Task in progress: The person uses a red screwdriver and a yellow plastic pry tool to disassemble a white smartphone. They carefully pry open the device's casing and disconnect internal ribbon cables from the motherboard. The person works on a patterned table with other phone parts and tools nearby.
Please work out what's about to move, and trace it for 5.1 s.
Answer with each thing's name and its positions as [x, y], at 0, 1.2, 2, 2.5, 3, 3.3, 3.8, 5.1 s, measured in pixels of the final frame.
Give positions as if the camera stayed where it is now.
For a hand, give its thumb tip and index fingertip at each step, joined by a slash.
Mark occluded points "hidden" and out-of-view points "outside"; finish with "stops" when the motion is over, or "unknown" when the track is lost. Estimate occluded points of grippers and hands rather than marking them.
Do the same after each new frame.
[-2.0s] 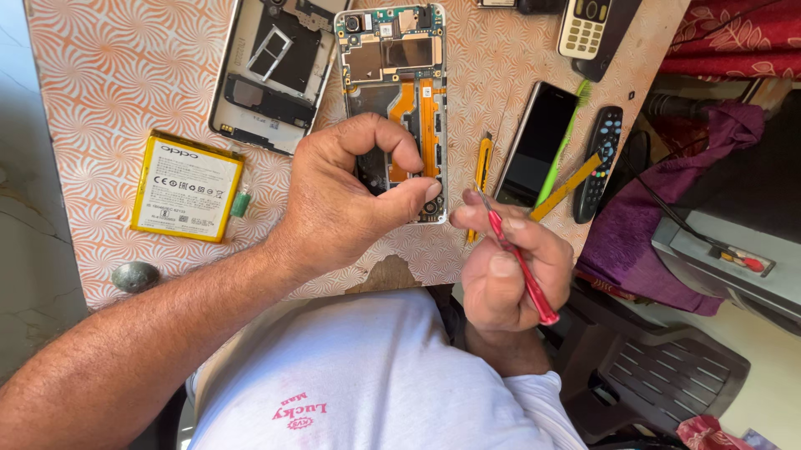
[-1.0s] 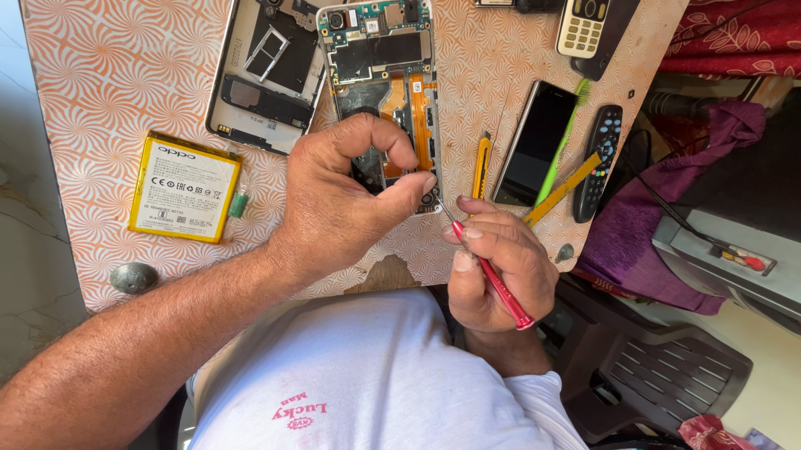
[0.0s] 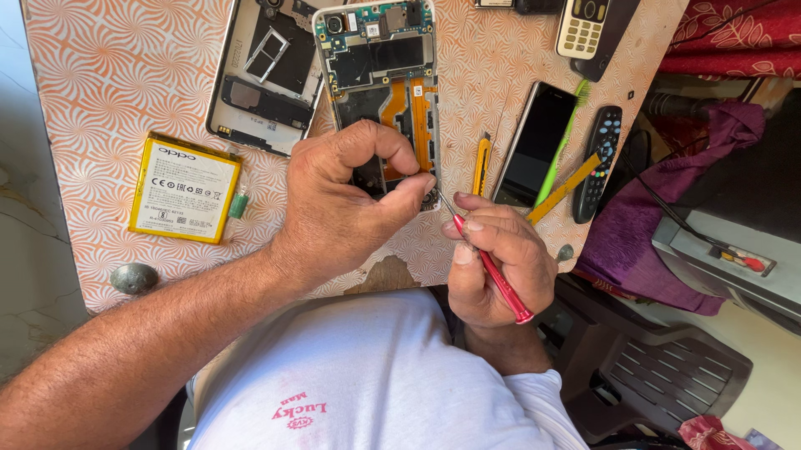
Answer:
opened white smartphone with orange ribbon cables: [382, 110] [381, 108] [395, 120] [394, 114] [423, 136] [458, 133] [467, 144] [478, 140]
red screwdriver: [486, 261] [504, 229] [474, 208] [479, 204] [513, 216] [530, 221] [524, 217] [537, 222]
left hand: [426, 179]/[406, 172] [425, 179]/[404, 167] [428, 181]/[411, 179] [430, 183]/[414, 176] [417, 206]/[455, 160] [424, 197]/[447, 165] [431, 203]/[450, 185] [422, 191]/[415, 151]
right hand: [468, 241]/[477, 227] [468, 213]/[488, 191] [442, 192]/[461, 176] [445, 196]/[465, 178] [475, 206]/[507, 190] [492, 213]/[526, 198] [483, 208]/[521, 195] [494, 212]/[535, 199]

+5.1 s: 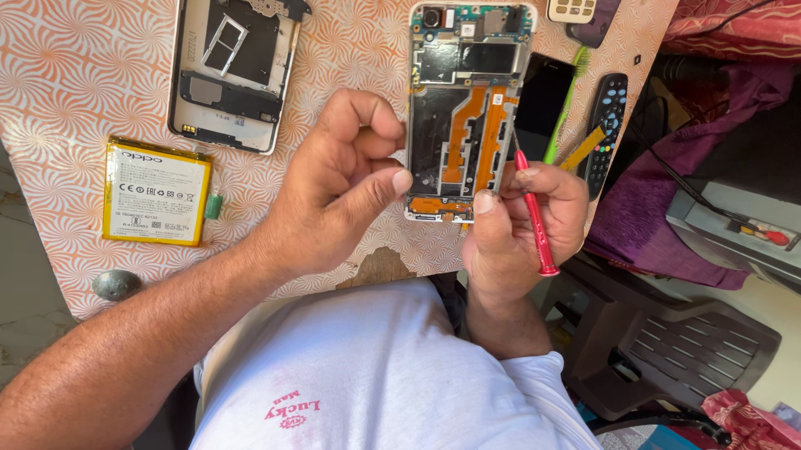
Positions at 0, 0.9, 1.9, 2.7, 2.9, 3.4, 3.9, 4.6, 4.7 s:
opened white smartphone with orange ribbon cables: [463, 117] [487, 138] [475, 131] [471, 126] [471, 128] [469, 128] [467, 129] stops
red screwdriver: [532, 204] [534, 231] [534, 217] [528, 211] [527, 213] [525, 212] [525, 213] [520, 215] [517, 213]
left hand: [404, 176]/[394, 133] [415, 183]/[435, 156] [413, 180]/[430, 151] [415, 175]/[429, 149] [414, 175]/[428, 149] [412, 175]/[426, 149] [411, 173]/[427, 148] [401, 176]/[425, 144] [402, 180]/[425, 136]
right hand: [486, 195]/[528, 179] [492, 217]/[538, 208] [521, 216]/[535, 193] [505, 208]/[528, 190] [503, 210]/[526, 194] [501, 209]/[523, 192] [500, 206]/[522, 191] [491, 207]/[518, 191] [488, 207]/[515, 191]

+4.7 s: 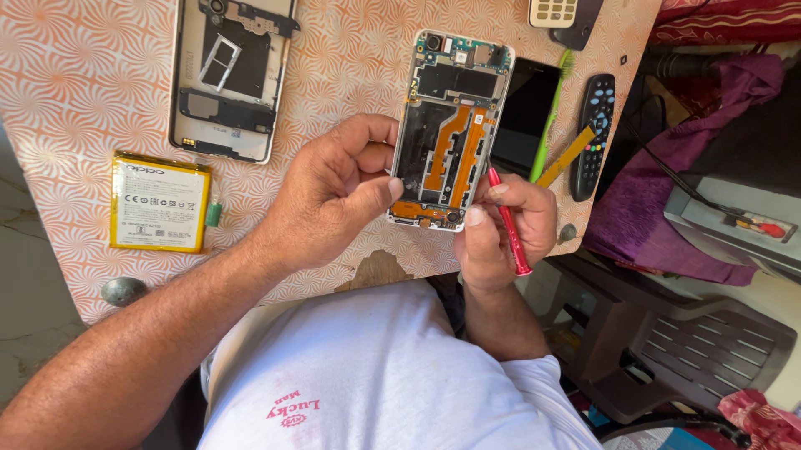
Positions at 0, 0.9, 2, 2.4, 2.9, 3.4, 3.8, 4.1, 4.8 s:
opened white smartphone with orange ribbon cables: [448, 132] [432, 127] [427, 124] [428, 118] [443, 124] [436, 117] [422, 104] [421, 107] [425, 111]
red screwdriver: [506, 215] [498, 207] [490, 254] [474, 268] [523, 210] [568, 235] [489, 271] [495, 259] [495, 250]
left hand: [391, 187]/[412, 143] [392, 172]/[406, 132] [389, 172]/[402, 128] [390, 164]/[404, 126] [395, 178]/[411, 132] [398, 180]/[413, 128] [390, 175]/[401, 118] stops
right hand: [477, 210]/[503, 194] [482, 209]/[498, 182] [490, 254]/[473, 233] [458, 262]/[452, 244] [481, 213]/[510, 191] [554, 243]/[577, 203] [478, 264]/[485, 239] [482, 251]/[499, 229] [481, 246]/[497, 223]

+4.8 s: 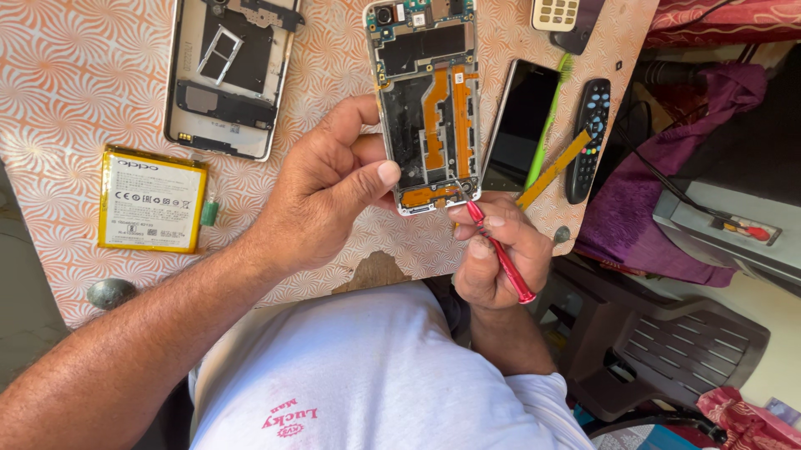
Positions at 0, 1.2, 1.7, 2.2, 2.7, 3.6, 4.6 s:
opened white smartphone with orange ribbon cables: [428, 105] [436, 108] [447, 119] [448, 120] [449, 119] [452, 124] [457, 131]
red screwdriver: [496, 245] [479, 250] [481, 268] [474, 264] [469, 265] [521, 195] [520, 214]
left hand: [393, 167]/[406, 111] [394, 167]/[411, 120] [392, 171]/[419, 127] [393, 173]/[418, 129] [397, 175]/[419, 128] [394, 175]/[422, 124] [396, 202]/[423, 116]
right hand: [482, 242]/[498, 219] [467, 249]/[480, 224] [467, 263]/[473, 239] [464, 265]/[475, 239] [456, 262]/[473, 240] [503, 211]/[518, 175] [476, 212]/[515, 195]

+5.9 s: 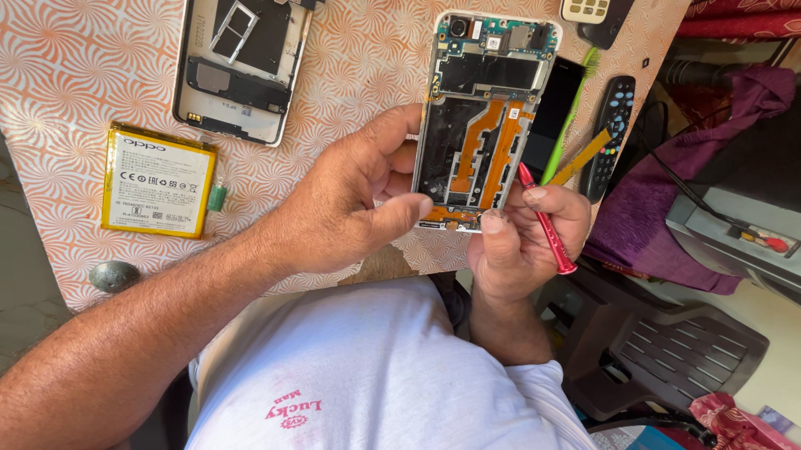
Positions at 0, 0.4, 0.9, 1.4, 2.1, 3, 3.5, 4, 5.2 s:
opened white smartphone with orange ribbon cables: [481, 127] [475, 126] [470, 126] [475, 124] [502, 144] [466, 111] [472, 112] [471, 112] [462, 124]
red screwdriver: [541, 212] [537, 210] [532, 208] [540, 209] [545, 232] [533, 195] [526, 187] [531, 193] [520, 203]
left hand: [418, 209]/[448, 118] [429, 210]/[447, 125] [427, 207]/[444, 129] [420, 190]/[451, 124] [429, 199]/[458, 124] [421, 191]/[439, 102] [426, 191]/[447, 109] [412, 188]/[447, 113] [426, 196]/[439, 139]
right hand: [494, 213]/[539, 196] [487, 214]/[533, 194] [487, 209]/[530, 192] [491, 209]/[539, 191] [491, 218]/[546, 215] [489, 199]/[532, 176] [469, 191]/[524, 164] [473, 196]/[530, 174] [462, 200]/[522, 185]

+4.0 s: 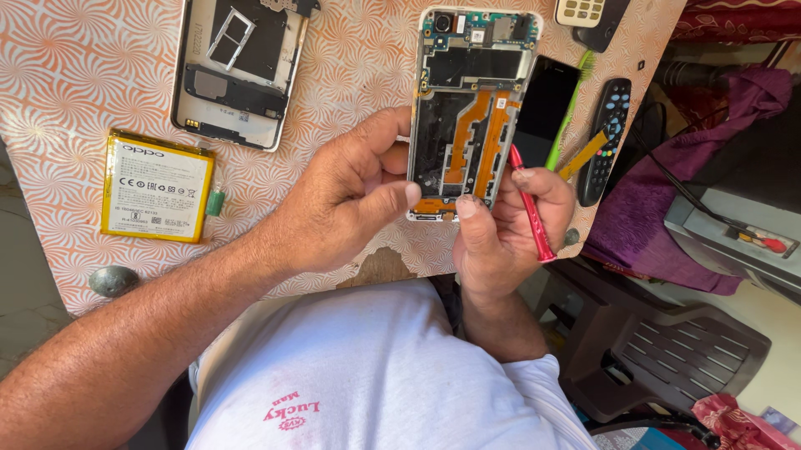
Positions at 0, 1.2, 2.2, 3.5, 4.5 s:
opened white smartphone with orange ribbon cables: [467, 117] [457, 129] [453, 125] [448, 133] [448, 134]
red screwdriver: [527, 196] [516, 206] [516, 196] [505, 194] [505, 197]
left hand: [409, 192]/[442, 119] [423, 200]/[436, 144] [423, 200]/[426, 156] [425, 201]/[399, 162] [426, 201]/[402, 160]
right hand: [469, 199]/[525, 178] [458, 203]/[517, 189] [480, 202]/[514, 174] [453, 196]/[498, 169] [457, 200]/[498, 172]

